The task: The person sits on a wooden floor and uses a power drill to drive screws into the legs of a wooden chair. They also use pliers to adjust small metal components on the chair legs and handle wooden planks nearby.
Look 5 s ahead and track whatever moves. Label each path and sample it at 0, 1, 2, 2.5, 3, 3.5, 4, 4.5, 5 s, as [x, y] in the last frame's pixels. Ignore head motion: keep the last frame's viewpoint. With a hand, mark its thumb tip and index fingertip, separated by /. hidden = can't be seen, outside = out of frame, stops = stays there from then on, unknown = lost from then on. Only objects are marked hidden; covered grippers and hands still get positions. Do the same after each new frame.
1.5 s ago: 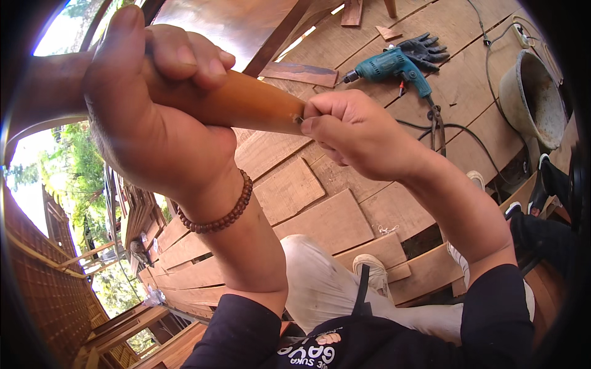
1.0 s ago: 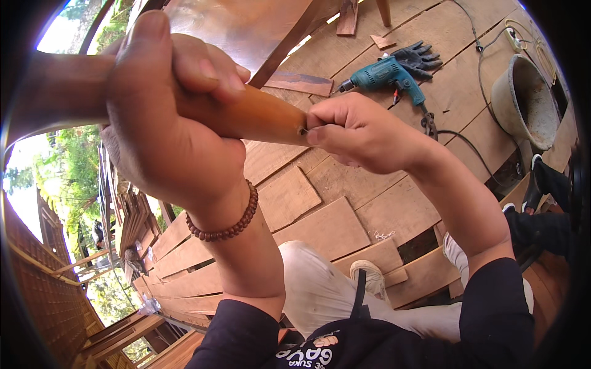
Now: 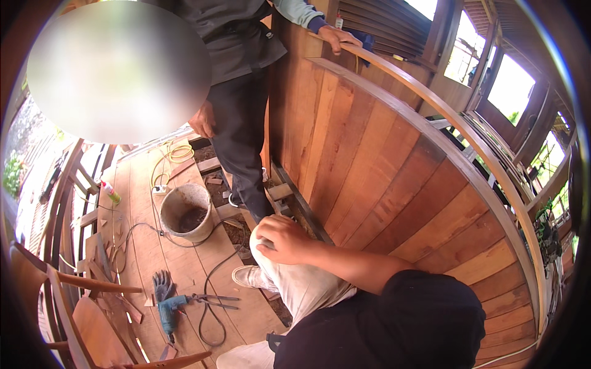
long wooden plank: [469, 138] [469, 138] [469, 138] [493, 171] [512, 116] [528, 141] [536, 142] [533, 153] [541, 157]
left hand: [116, 364]/[124, 365] [156, 346]/[162, 357] [202, 217]/[199, 228] [410, 149]/[402, 164] [433, 96]/[436, 102] [390, 42]/[397, 38] [424, 9]/[430, 20] [403, 25]/[412, 39] [404, 34]/[413, 49]
right hand: [261, 247]/[263, 239] [259, 272]/[265, 271] [505, 296]/[527, 267] [496, 301]/[511, 279] [519, 284]/[528, 262] [521, 238]/[525, 225] [532, 243]/[540, 224] [519, 261]/[530, 237] [524, 272]/[532, 252]

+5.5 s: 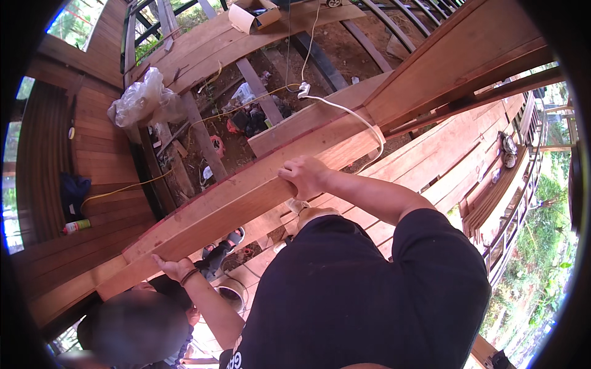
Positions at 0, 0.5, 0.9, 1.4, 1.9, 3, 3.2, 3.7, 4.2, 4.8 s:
long wooden plank: [235, 210] [212, 241] [222, 233] [222, 231] [248, 208] [226, 224] [224, 218] [226, 215] [203, 236] [180, 247]
left hand: [151, 257]/[155, 244] [178, 256]/[178, 253] [189, 242]/[192, 237] [190, 239]/[193, 236] [180, 250]/[186, 241] [188, 237]/[188, 235] [179, 238]/[183, 239] [182, 233]/[192, 235] [180, 231]/[190, 232] [165, 245]/[170, 246]
right hand: [296, 191]/[284, 176] [298, 182]/[285, 176] [308, 183]/[294, 171] [308, 184]/[286, 170] [336, 163]/[346, 158] [374, 139]/[368, 141] [378, 132]/[371, 134] [378, 128]/[373, 130] [236, 219]/[204, 195] [217, 230]/[188, 227]

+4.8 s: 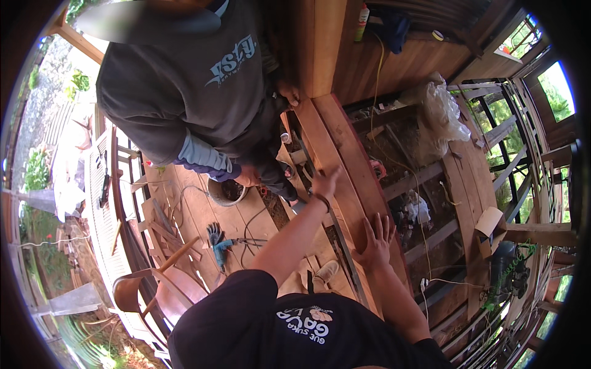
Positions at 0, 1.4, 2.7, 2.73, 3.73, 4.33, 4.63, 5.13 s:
long wooden plank: [349, 208] [341, 206] [350, 218] [350, 218] [337, 207] [345, 209] [356, 229] [363, 268]
left hand: [339, 167]/[330, 167] [311, 135]/[304, 137] [342, 168]/[306, 161] [342, 168]/[304, 161] [328, 149]/[285, 141] [318, 149]/[303, 150] [315, 141]/[308, 140] [302, 113]/[301, 112]
right hand: [357, 250]/[367, 219] [355, 250]/[364, 219] [353, 251]/[364, 218] [352, 252]/[363, 218] [349, 258]/[356, 228] [353, 248]/[363, 223] [368, 269]/[385, 247] [366, 288]/[390, 272]

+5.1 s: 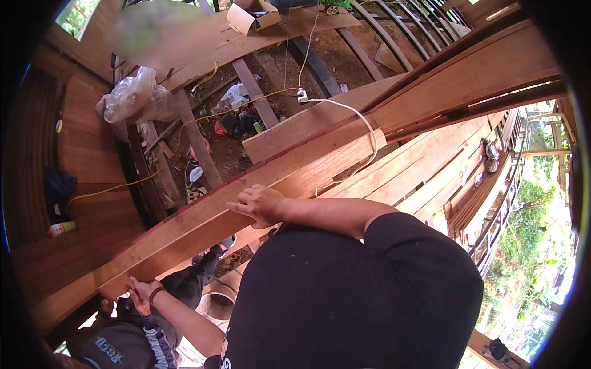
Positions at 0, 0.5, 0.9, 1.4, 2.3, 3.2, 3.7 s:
wooden armchair: [309, 365] [309, 365] [309, 365] [309, 365] [309, 365] [328, 356] [317, 347]
long wooden plank: [249, 210] [241, 214] [202, 235] [191, 276] hidden hidden hidden
left hand: [132, 279]/[133, 276] [140, 275]/[141, 271] [214, 262]/[218, 261] [339, 271]/[341, 267] [352, 324]/[352, 321] [315, 338]/[322, 338] [324, 345]/[322, 339]
right hand: [254, 225]/[231, 206] [253, 220]/[231, 203] [256, 215]/[226, 198] [217, 265]/[213, 266] [283, 283]/[277, 280] [298, 283]/[296, 276] [279, 266]/[274, 268]

